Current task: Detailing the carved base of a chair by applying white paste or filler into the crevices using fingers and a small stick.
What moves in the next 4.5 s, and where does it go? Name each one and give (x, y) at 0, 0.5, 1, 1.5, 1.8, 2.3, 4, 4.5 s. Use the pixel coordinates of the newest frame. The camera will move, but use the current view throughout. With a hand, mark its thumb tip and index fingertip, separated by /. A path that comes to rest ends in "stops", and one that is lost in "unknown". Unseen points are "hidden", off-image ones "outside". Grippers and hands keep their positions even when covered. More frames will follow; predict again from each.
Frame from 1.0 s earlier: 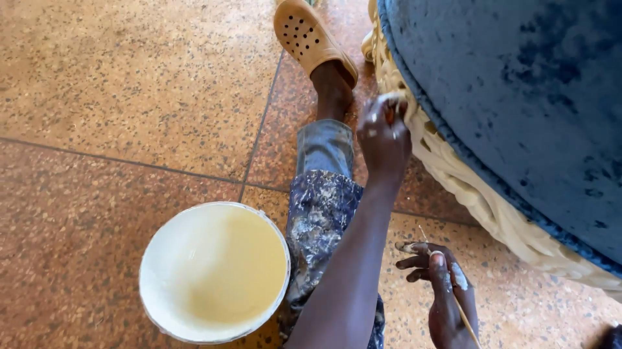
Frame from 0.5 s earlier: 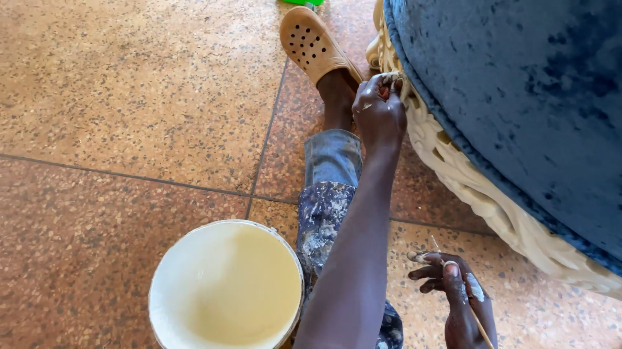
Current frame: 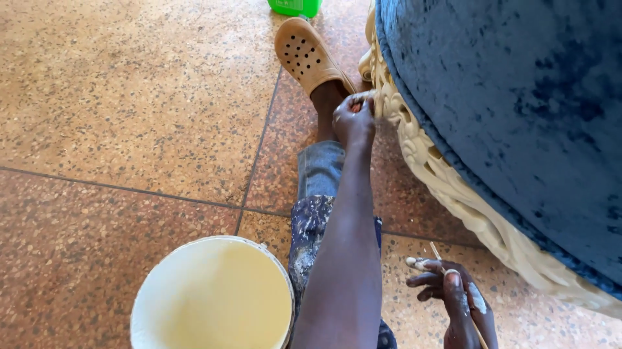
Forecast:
thin wooden stick: (466, 308) (462, 311) (470, 331) outside outside outside (312, 308) (315, 195)
bucket of cream paste: (214, 299) (214, 299) (214, 299) (214, 299) (214, 299) (214, 299) (208, 251) (215, 165)
small paste-soaked sponge: (369, 99) (373, 114) (382, 148) (363, 272) (293, 307) (233, 274) hidden (159, 201)
left hand: (370, 99)/(368, 98) (373, 112)/(371, 112) (380, 144)/(375, 145) (355, 275)/(355, 263) (281, 306)/(270, 308) (226, 287)/(224, 272) (147, 223)/(148, 236) (152, 168)/(167, 172)
right hand: (456, 274)/(426, 268) (450, 271)/(419, 266) (453, 274)/(421, 262) (475, 332)/(442, 301) outside/(434, 333) outside/(306, 312) (294, 265)/(289, 249) (289, 158)/(285, 155)

